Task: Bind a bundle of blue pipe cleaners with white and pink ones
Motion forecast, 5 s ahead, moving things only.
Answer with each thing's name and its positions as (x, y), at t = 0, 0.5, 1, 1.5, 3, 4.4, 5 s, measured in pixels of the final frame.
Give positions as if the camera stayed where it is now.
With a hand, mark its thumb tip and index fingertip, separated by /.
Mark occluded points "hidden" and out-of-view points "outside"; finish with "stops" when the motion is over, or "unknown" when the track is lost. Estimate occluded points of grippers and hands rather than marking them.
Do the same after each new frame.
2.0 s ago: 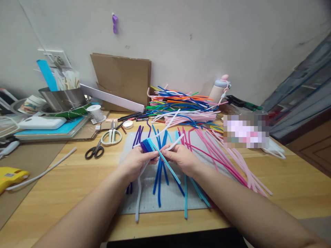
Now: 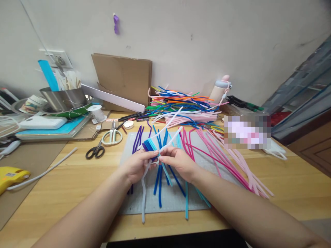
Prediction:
left hand: (160, 153)/(159, 152) (159, 152)/(160, 152) (160, 154)/(162, 154) (160, 157)/(163, 158) (162, 155)/(163, 153) (159, 150)/(160, 149) (162, 155)/(164, 152)
right hand: (159, 158)/(160, 157) (159, 158)/(161, 156) (161, 158)/(160, 159) (161, 160)/(160, 160) (161, 157)/(159, 160) (162, 151)/(160, 154) (163, 155)/(162, 154)

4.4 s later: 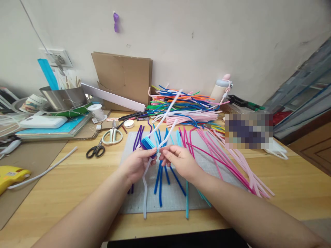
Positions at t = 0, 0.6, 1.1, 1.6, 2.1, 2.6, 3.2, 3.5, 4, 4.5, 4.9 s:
bundle of blue and purple pipe cleaners with white stems: (149, 143) (155, 149) (157, 151) (158, 152) (157, 153) (150, 146) (152, 146) (152, 146) (154, 147) (154, 147) (159, 154)
left hand: (159, 150)/(160, 149) (163, 155)/(164, 152) (164, 155)/(166, 157) (165, 158)/(168, 156) (164, 158)/(167, 157) (159, 148)/(160, 153) (160, 150)/(159, 153) (160, 150)/(158, 153) (162, 151)/(161, 153) (162, 152)/(163, 149) (165, 158)/(169, 156)
right hand: (162, 151)/(160, 153) (163, 155)/(163, 154) (163, 155)/(166, 157) (163, 154)/(164, 156) (162, 154)/(164, 153) (159, 155)/(161, 158) (160, 153)/(163, 157) (159, 154)/(161, 156) (159, 155)/(162, 158) (166, 148)/(163, 148) (165, 150)/(165, 149)

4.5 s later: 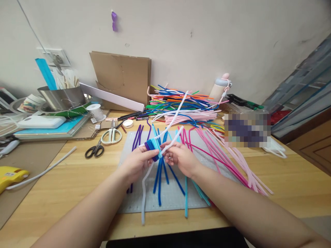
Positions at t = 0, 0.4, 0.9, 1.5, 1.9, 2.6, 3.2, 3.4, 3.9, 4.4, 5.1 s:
bundle of blue and purple pipe cleaners with white stems: (153, 147) (158, 153) (157, 153) (159, 154) (158, 168) (155, 159) (156, 150) (159, 150) (159, 151) (158, 149) (158, 147)
left hand: (161, 152)/(162, 148) (164, 157)/(168, 156) (165, 161)/(165, 163) (162, 152)/(164, 151) (160, 157)/(158, 153) (155, 147)/(151, 149) (151, 143)/(147, 143) (153, 144)/(148, 145) (153, 145)/(148, 145) (151, 144)/(147, 145) (149, 144)/(145, 144)
right hand: (165, 147)/(162, 147) (164, 149)/(163, 149) (164, 150)/(164, 150) (163, 147)/(166, 148) (159, 156)/(162, 156) (165, 158)/(160, 150) (162, 147)/(159, 148) (165, 144)/(162, 147) (164, 145)/(161, 146) (163, 146)/(160, 144) (164, 146)/(163, 143)

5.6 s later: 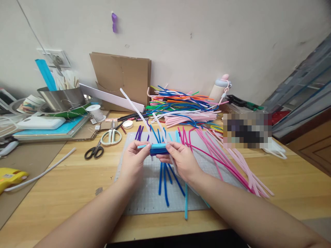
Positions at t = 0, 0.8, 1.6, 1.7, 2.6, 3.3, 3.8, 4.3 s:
left hand: (150, 145)/(146, 147) (151, 147)/(146, 148) (153, 145)/(155, 144) (153, 145)/(155, 144) (154, 145)/(156, 146) (157, 148)/(159, 150) (154, 145)/(156, 147) (154, 145)/(156, 148)

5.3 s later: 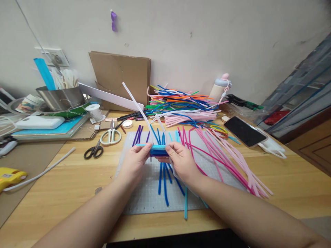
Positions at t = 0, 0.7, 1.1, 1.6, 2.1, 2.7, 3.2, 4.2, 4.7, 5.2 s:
bundle of blue and purple pipe cleaners with white stems: (158, 150) (158, 148) (158, 149) (160, 149) (154, 157) (154, 148) (151, 148) (161, 151) (163, 143) (162, 146)
left hand: (152, 144)/(154, 146) (150, 144)/(150, 145) (150, 144)/(151, 144) (153, 146)/(153, 144) (154, 147)/(153, 149) (158, 150)/(160, 149) (160, 152)/(161, 153) (163, 158)/(162, 159) (168, 157)/(161, 148) (166, 156)/(162, 158)
right hand: (167, 146)/(165, 150) (166, 144)/(167, 145) (166, 144)/(167, 144) (168, 144)/(169, 144) (159, 154)/(160, 155) (160, 150)/(162, 152) (161, 151)/(163, 152) (162, 153)/(169, 158) (170, 141)/(168, 147) (167, 143)/(169, 150)

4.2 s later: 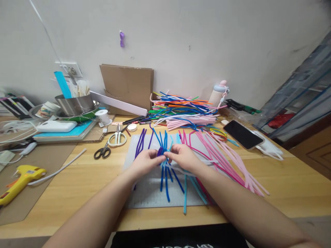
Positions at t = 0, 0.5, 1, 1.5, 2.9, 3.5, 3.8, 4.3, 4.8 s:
bundle of blue and purple pipe cleaners with white stems: (162, 152) (165, 144) (163, 146) (163, 147) (162, 145) (161, 148) (161, 146) (164, 142) (162, 143)
left hand: (164, 157)/(164, 159) (169, 156)/(163, 148) (167, 156)/(164, 158) (167, 156)/(165, 160) (160, 155)/(163, 156) (160, 158)/(157, 158) (161, 157)/(159, 158) (163, 153)/(161, 150) (162, 150)/(163, 158)
right hand: (164, 153)/(169, 158) (170, 142)/(169, 148) (168, 144)/(170, 151) (170, 139)/(171, 150) (169, 145)/(169, 144) (168, 148)/(168, 146) (168, 146)/(170, 147) (169, 143)/(172, 144) (168, 145)/(168, 146)

